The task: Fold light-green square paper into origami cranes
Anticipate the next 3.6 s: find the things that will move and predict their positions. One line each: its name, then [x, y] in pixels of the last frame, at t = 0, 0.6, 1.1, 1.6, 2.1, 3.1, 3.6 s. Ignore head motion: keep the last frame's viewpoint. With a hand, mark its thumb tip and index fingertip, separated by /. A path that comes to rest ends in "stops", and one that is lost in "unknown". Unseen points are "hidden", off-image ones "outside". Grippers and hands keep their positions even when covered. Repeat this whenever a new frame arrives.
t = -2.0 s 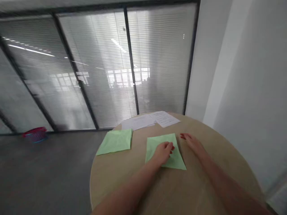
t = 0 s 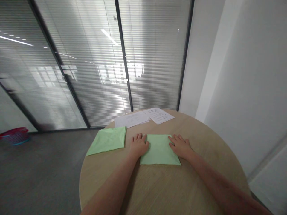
light-green origami paper sheet: [160, 149] [159, 150] [161, 154] [160, 154] [165, 158] [165, 160] [166, 163]
left hand: [147, 141]/[145, 135] [147, 143]/[147, 135] [149, 145]/[150, 139] [148, 143]/[147, 138] [146, 144]/[148, 144] [146, 150]/[153, 145] [153, 146]/[152, 148]

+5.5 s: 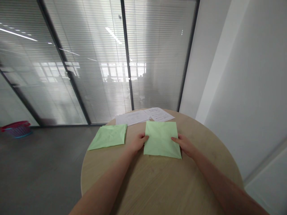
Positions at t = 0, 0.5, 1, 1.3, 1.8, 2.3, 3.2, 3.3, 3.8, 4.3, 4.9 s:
light-green origami paper sheet: [161, 139] [162, 144] [162, 146] [162, 147] [160, 147] [158, 147] [161, 140] [160, 140] [161, 135] [154, 152] [153, 154]
left hand: [151, 137]/[152, 139] [145, 133]/[146, 131] [148, 138]/[150, 134] [158, 148]/[157, 143] [160, 154]/[156, 140] [153, 146]/[153, 139] [151, 135]/[150, 135] [150, 134]/[149, 133] [151, 135]/[152, 137] [152, 141]/[155, 140] [154, 141]/[153, 145]

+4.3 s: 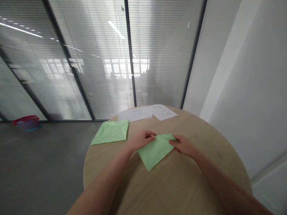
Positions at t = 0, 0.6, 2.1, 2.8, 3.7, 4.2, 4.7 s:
light-green origami paper sheet: [156, 149] [155, 151] [155, 148] [161, 129] [162, 139] [158, 143] [157, 145]
left hand: [154, 138]/[157, 137] [156, 138]/[155, 142] [154, 136]/[152, 141] [157, 129]/[160, 134] [157, 135]/[157, 137] [158, 133]/[157, 137] [158, 133]/[156, 140]
right hand: [169, 142]/[169, 144] [173, 145]/[165, 144] [170, 137]/[172, 139] [162, 148]/[160, 150] [167, 139]/[166, 136] [172, 145]/[162, 139] [170, 147]/[159, 146]

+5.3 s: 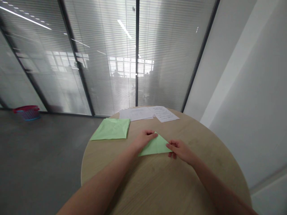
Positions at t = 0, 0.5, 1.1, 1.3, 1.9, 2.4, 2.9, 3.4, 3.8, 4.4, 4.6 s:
light-green origami paper sheet: [156, 146] [155, 142] [157, 137] [161, 134] [167, 137] [166, 141] [167, 141] [166, 140] [164, 141] [167, 140] [167, 140]
left hand: [158, 135]/[156, 138] [154, 130]/[153, 134] [152, 128]/[151, 129] [152, 126]/[151, 127] [155, 136]/[156, 135] [158, 137]/[154, 138] [160, 136]/[158, 139] [160, 137]/[157, 140] [163, 140]/[160, 144] [157, 133]/[153, 139] [155, 132]/[152, 137]
right hand: [165, 144]/[166, 149] [168, 142]/[170, 147] [174, 136]/[175, 138] [177, 134]/[176, 134] [173, 132]/[164, 139] [172, 135]/[166, 135] [168, 141]/[166, 137] [167, 140]/[166, 142] [165, 142]/[163, 143] [168, 139]/[167, 141] [169, 139]/[167, 141]

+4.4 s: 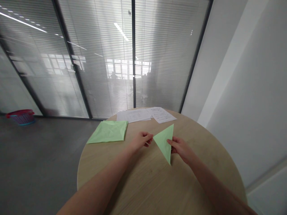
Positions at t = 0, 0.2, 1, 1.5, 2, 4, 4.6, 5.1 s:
left hand: [154, 135]/[151, 141] [152, 133]/[150, 138] [155, 137]/[152, 141] [156, 138]/[155, 139] [164, 146]/[162, 138] [158, 143]/[161, 145] [153, 137]/[157, 136] [155, 142]/[158, 138]
right hand: [166, 140]/[164, 142] [166, 140]/[165, 142] [166, 139]/[167, 143] [167, 138]/[168, 140] [165, 142]/[163, 141] [163, 142]/[161, 134] [165, 142]/[163, 135] unknown

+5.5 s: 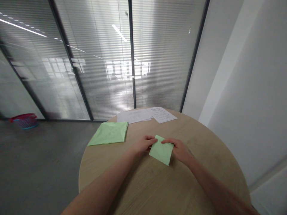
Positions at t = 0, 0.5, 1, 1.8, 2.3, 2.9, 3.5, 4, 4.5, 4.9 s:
light-green origami paper sheet: [161, 150] [160, 146] [162, 142] [161, 149] [163, 150] [161, 149] [162, 155] stops
left hand: [159, 140]/[158, 142] [156, 137]/[154, 140] [159, 138]/[156, 145] [152, 146]/[156, 143] [154, 150]/[163, 149] [157, 155]/[163, 146] [161, 145]/[156, 152] [162, 146]/[153, 152] stops
right hand: [169, 147]/[162, 143] [168, 137]/[164, 137] [167, 138]/[166, 141] [168, 149]/[164, 144] [169, 153]/[165, 151] [167, 150]/[164, 150] [165, 145]/[163, 146] [165, 145]/[165, 147] [164, 145]/[163, 145] [164, 144]/[163, 145]

